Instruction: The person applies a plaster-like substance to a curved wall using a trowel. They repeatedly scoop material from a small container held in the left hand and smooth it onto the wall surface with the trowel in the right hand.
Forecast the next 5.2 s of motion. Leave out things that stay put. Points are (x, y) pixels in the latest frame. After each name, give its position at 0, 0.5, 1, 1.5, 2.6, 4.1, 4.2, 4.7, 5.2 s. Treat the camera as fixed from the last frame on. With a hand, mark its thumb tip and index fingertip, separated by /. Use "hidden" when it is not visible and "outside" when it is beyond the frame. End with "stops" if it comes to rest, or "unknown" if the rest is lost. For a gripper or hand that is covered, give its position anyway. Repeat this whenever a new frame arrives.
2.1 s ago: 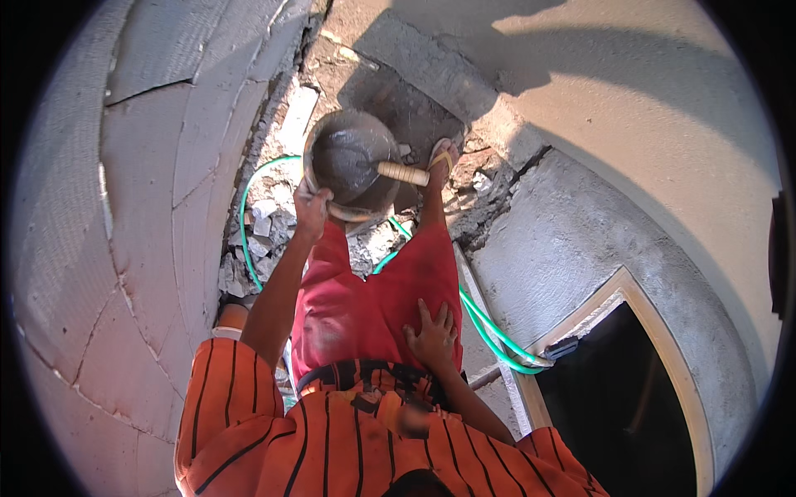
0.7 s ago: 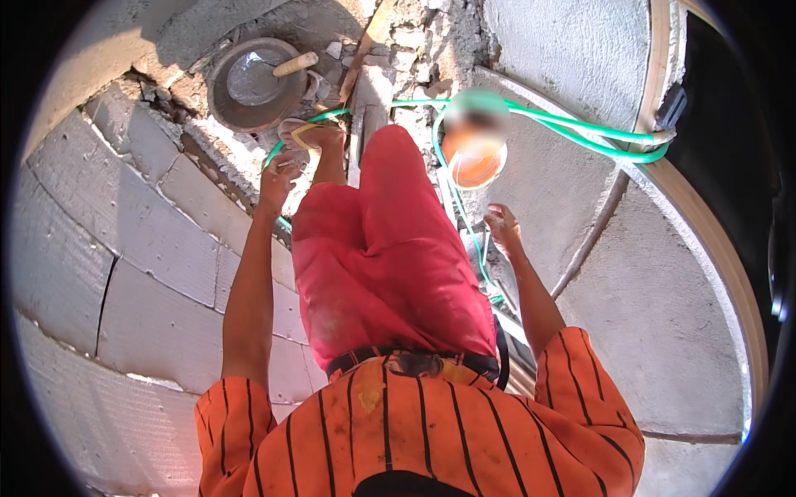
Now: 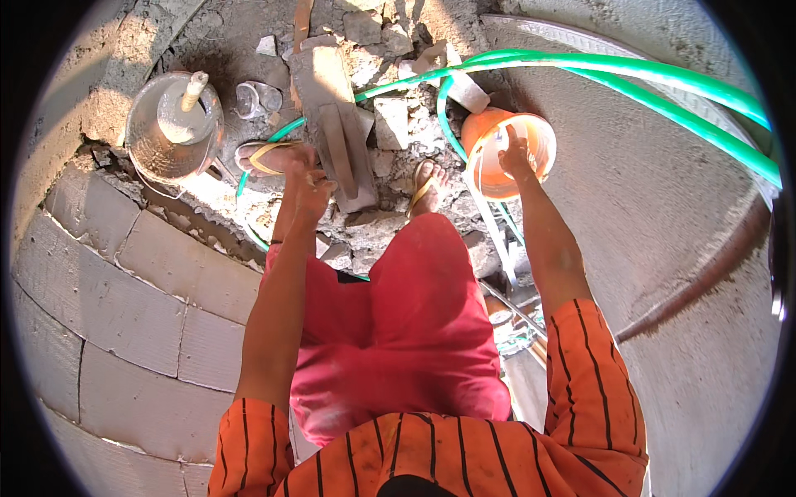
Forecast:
long wooden plastering float: (333, 127) (347, 137) (81, 236) hidden hidden hidden hidden hidden hidden
small yellow-rimmed plastic cup: (507, 139) (528, 149) (578, 263) hidden hidden hidden hidden hidden hidden
left hand: (332, 180)/(309, 162) (363, 182)/(345, 163) (216, 305)/(159, 303) unknown
right hand: (497, 152)/(504, 126) (512, 156)/(520, 154) (562, 306)/(578, 299) unknown

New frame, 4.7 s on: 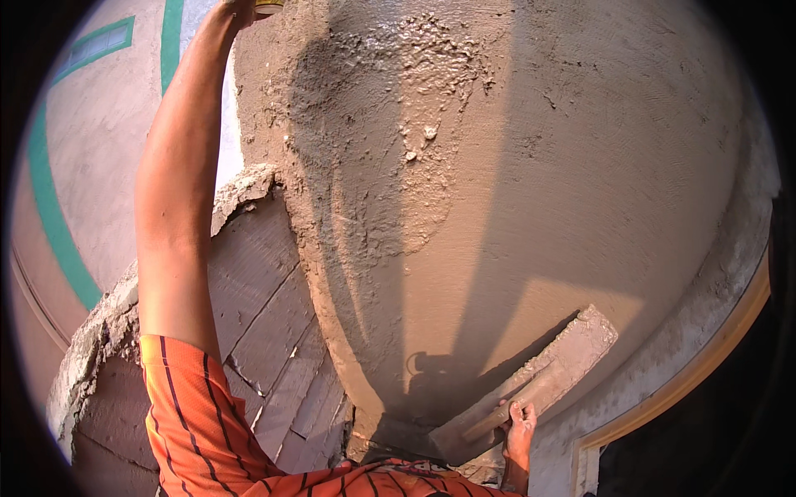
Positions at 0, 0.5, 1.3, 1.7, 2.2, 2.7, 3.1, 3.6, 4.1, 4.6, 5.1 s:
long wooden plastering float: (525, 386) (541, 368) (572, 162) (517, 76) (510, 65) (478, 58) (405, 40) (383, 36) (523, 45) (510, 47) (505, 45)
small yellow-rimmed plastic cup: (267, 5) (301, 26) (273, 252) (294, 292) (302, 313) (295, 325) (298, 332) (305, 341) (284, 202) (277, 42) (274, 68)
left hand: outside outside (275, 257)/(267, 224) (303, 309)/(290, 275) (313, 329)/(298, 296) (305, 340)/(289, 309) (310, 346)/(294, 318) (321, 354)/(307, 331) (281, 194)/(290, 184) (300, 7)/(304, 13) (275, 59)/(276, 65)
right hand: (519, 403)/(519, 400) (518, 394)/(523, 385) (565, 143)/(577, 154) (486, 42)/(515, 53) (475, 29)/(507, 28) (440, 31)/(475, 26) (364, 8)/outside (348, 19)/(370, 1) (489, 16)/(524, 5) (473, 10)/(506, 2) (458, 8)/outside

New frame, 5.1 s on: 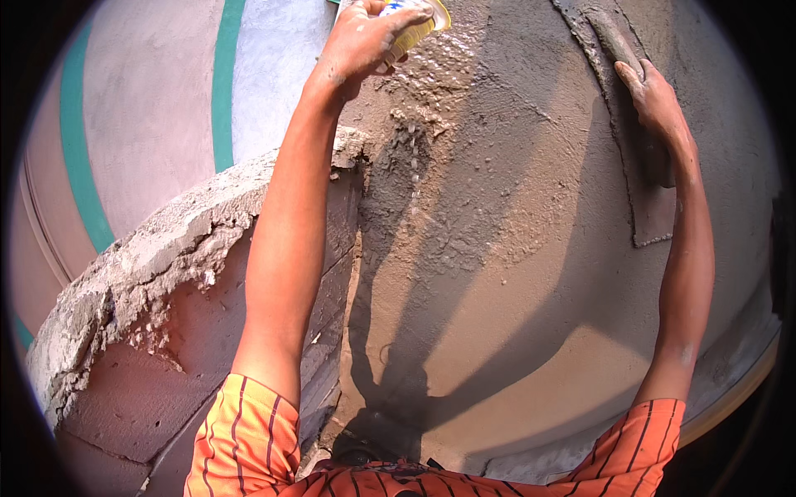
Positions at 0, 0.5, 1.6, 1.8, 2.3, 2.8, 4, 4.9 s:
long wooden plastering float: (632, 106) (575, 68) (461, 34) (482, 82) (647, 124) (602, 73) (508, 80) (698, 145)
small yellow-rimmed plastic cup: (414, 25) (388, 286) (359, 315) (359, 274) (383, 30) (399, 89) (400, 355) (428, 391)
left hand: (427, 16)/(410, 22) (403, 297)/(391, 266) (371, 325)/(358, 296) (373, 282)/(360, 252) (379, 16)/(369, 26) (419, 102)/(393, 90) (399, 361)/(391, 327) (417, 393)/(411, 361)
right hand: (608, 55)/(627, 53) (546, 41)/(565, 23) (437, 40)/(462, 22) (467, 75)/(489, 51) (643, 96)/(662, 94) (580, 35)/(595, 31) (447, 57)/(472, 40) (636, 41)/(648, 48)

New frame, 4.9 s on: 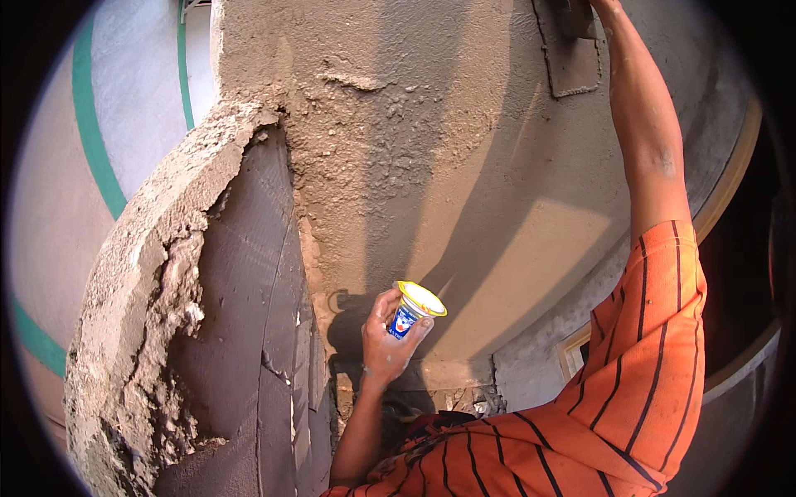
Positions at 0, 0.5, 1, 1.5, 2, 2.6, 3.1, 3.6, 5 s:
long wooden plastering float: (568, 25) (427, 193) (456, 46) (423, 149) (448, 74) (445, 74) (352, 163) (327, 12) (300, 93)
small yellow-rimmed plastic cup: (412, 309) (402, 313) (392, 314) (370, 323) (329, 65) (266, 75) (322, 314) (321, 359) (331, 387)
left hand: (405, 317)/(379, 294) (414, 321)/(392, 298) (388, 328)/(358, 308) (387, 328)/(359, 308) (345, 80)/(310, 72) (287, 48)/(256, 42) (342, 325)/(296, 297) (342, 366)/(298, 345) (348, 395)/(310, 374)
right hand: outside (420, 205)/(436, 201) outside (417, 165)/(432, 158) (445, 45)/(454, 50) (435, 35)/(440, 37) (357, 180)/(376, 159) outside (279, 58)/(316, 31)

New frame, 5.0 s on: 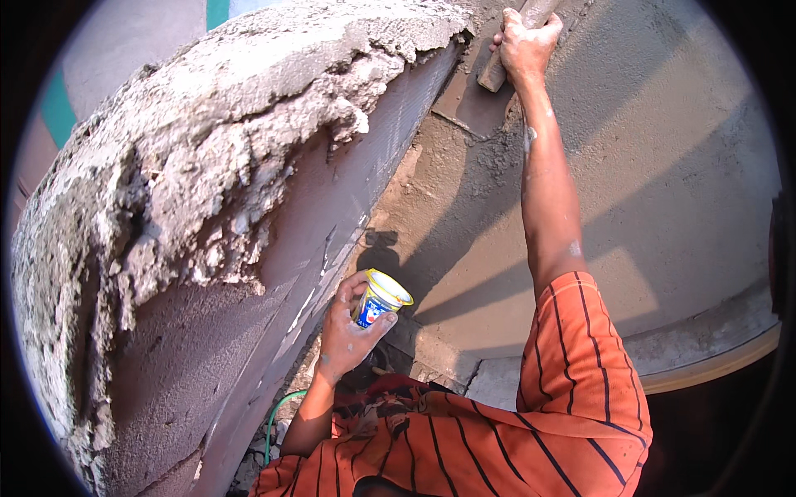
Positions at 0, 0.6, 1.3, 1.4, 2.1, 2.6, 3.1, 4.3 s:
long wooden plastering float: (512, 43) (498, 62) (576, 87) (551, 98) (556, 132) (462, 227) (532, 141) (467, 210)
small yellow-rimmed plastic cup: (379, 299) (393, 286) (379, 301) (379, 301) (380, 339) (335, 358) (342, 328) (356, 336)
left hand: (390, 317)/(368, 277) (401, 304)/(375, 263) (385, 311)/(368, 283) (384, 312)/(367, 285) (388, 352)/(372, 322) (344, 367)/(324, 342) (349, 340)/(334, 313) (365, 353)/(354, 325)
right hand: (513, 5)/(551, 5) (476, 46)/(507, 41) outside/(637, 2) (585, 28)/(605, 33) (608, 53)/(610, 61) (438, 240)/(456, 235) (567, 48)/(566, 63) (449, 232)/(468, 231)

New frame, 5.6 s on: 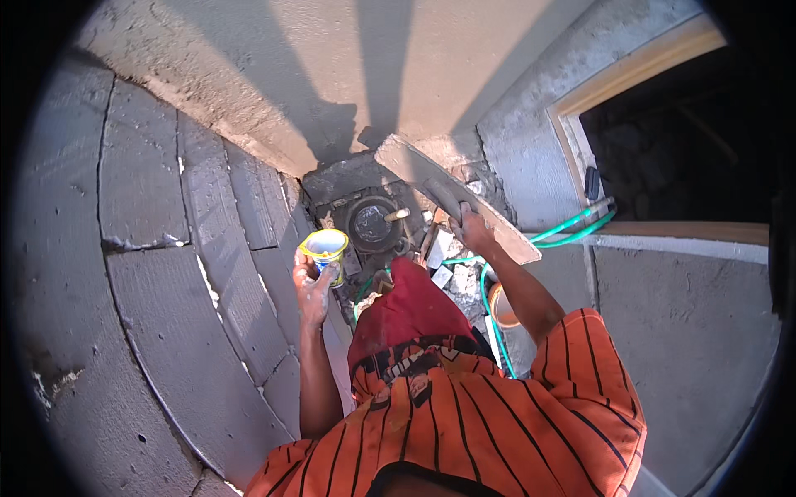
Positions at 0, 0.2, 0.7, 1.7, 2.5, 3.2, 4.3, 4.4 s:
long wooden plastering float: (456, 199) (498, 318) (469, 417) (509, 414) (494, 223) (397, 83) hidden hidden
small yellow-rimmed plastic cup: (325, 255) (386, 235) (497, 287) (518, 294) (81, 65) hidden (188, 214) (202, 217)
left hand: (334, 264)/(320, 243) (388, 245)/(387, 221) (498, 299)/(498, 288) (517, 301)/(510, 282) unknown
right hand: (451, 223)/(464, 210) (488, 328)/(503, 323) (462, 421)/(462, 428) (498, 424)/(507, 425) (486, 246)/(496, 236) (416, 109)/(421, 93) unknown

